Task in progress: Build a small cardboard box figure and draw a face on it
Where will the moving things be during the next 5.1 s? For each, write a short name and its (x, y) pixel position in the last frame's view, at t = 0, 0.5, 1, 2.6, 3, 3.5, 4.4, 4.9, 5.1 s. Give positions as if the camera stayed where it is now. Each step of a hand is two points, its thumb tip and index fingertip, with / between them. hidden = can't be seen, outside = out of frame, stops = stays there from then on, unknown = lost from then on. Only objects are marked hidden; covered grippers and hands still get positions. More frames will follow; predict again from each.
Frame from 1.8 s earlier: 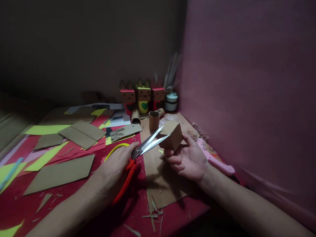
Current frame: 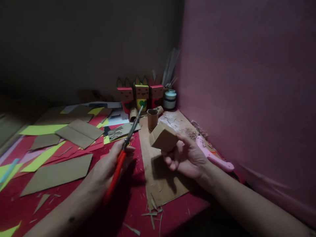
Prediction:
scissors with red and yellow handles: (123, 149) (128, 151) (126, 149) hidden (110, 148) (76, 153) (58, 164) stops
small cardboard box: (163, 138) (148, 164) (151, 157) (158, 137) (160, 138) (162, 141) (153, 148) (147, 145) (140, 145)
left hand: (130, 151)/(134, 150) (143, 170)/(144, 152) (145, 167)/(147, 147) unknown
right hand: (172, 133)/(161, 138) (149, 178)/(153, 141) (155, 171)/(157, 146) (164, 128)/(155, 128) (162, 126)/(151, 133) (161, 131)/(147, 138) (156, 136)/(143, 140) (159, 137)/(142, 137) (159, 138)/(147, 134)

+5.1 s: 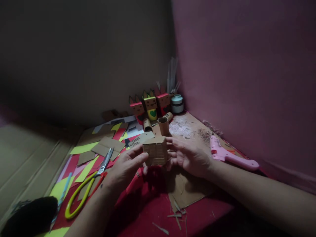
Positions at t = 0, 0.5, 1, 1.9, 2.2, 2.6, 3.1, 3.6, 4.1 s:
small cardboard box: (156, 152) (160, 155) (160, 153) (163, 152) (161, 156) (160, 151) (161, 151) (162, 154) (161, 151)
left hand: (152, 153)/(156, 145) (154, 152)/(153, 141) (158, 159)/(155, 141) (166, 167)/(151, 138) (152, 149)/(152, 142) (159, 162)/(152, 141) (156, 156)/(150, 138) (141, 146)/(146, 150) (149, 155)/(151, 158)
right hand: (170, 144)/(160, 141) (162, 162)/(161, 143) (165, 165)/(163, 140) (163, 164)/(163, 140) (168, 162)/(164, 147) (169, 163)/(162, 137) (166, 164)/(164, 135) stops

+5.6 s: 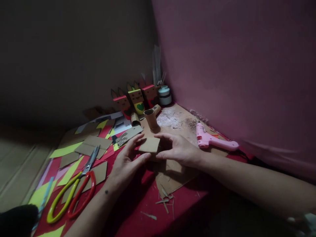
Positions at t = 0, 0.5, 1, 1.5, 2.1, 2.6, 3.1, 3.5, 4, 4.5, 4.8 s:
small cardboard box: (151, 147) (153, 149) (151, 150) (151, 150) (152, 151) (154, 154) stops
left hand: (150, 151)/(145, 135) (149, 149)/(147, 136) (151, 151)/(148, 137) (153, 152)/(150, 138) (155, 154)/(151, 138) (158, 158)/(152, 138) (158, 157)/(153, 138) (159, 157)/(153, 139) (158, 152)/(153, 140) (158, 153)/(153, 138) (157, 156)/(152, 138)
right hand: (155, 157)/(152, 136) (153, 159)/(149, 140) (155, 160)/(148, 140) (156, 160)/(146, 141) (157, 160)/(148, 143) (157, 163)/(150, 149) stops

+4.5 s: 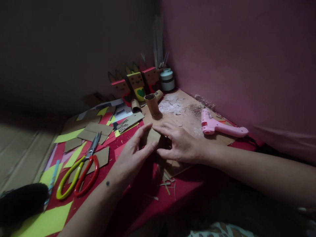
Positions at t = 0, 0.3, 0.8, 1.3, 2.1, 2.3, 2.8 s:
left hand: (159, 138)/(153, 123) (158, 141)/(153, 123) (158, 141)/(151, 123) (161, 135)/(153, 127) (149, 131)/(150, 122) (149, 130)/(150, 121) (152, 133)/(153, 121)
right hand: (158, 148)/(150, 135) (158, 148)/(149, 135) (158, 148)/(148, 131) (158, 148)/(146, 131) (150, 155)/(151, 129) (149, 156)/(151, 127) (150, 156)/(146, 127)

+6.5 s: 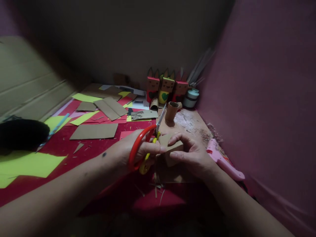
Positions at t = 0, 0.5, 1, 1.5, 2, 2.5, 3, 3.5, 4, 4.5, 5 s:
scissors with red and yellow handles: (154, 132) (154, 134) (154, 136) (154, 131) (155, 133) (152, 133) (157, 132) (158, 134) (157, 135) (160, 138) (170, 139)
small cardboard box: (171, 149) (170, 151) (171, 151) (173, 150) (172, 151) (171, 152) (172, 152) (173, 153) (172, 154) (172, 154) (174, 156)
right hand: (170, 155)/(172, 145) (169, 157)/(171, 147) (170, 152)/(174, 144) (175, 147)/(177, 141) (174, 148)/(177, 143) (174, 148)/(176, 143) (175, 147)/(176, 143) (176, 150)/(176, 146) (177, 149)/(177, 146) (175, 148)/(172, 142) (177, 146)/(170, 142)

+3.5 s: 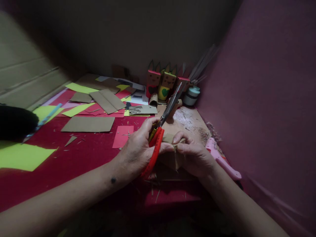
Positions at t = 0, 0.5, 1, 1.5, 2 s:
scissors with red and yellow handles: (159, 129) (158, 129) (158, 132) (161, 135) (166, 132)
left hand: (173, 144)/(163, 123) (173, 146)/(164, 123) (171, 146)/(164, 121) (174, 141)/(173, 121) (177, 144)/(179, 132)
right hand: (177, 147)/(176, 143) (177, 146)/(177, 143) (176, 145)/(172, 139) (177, 143)/(169, 139) (177, 146)/(172, 141)

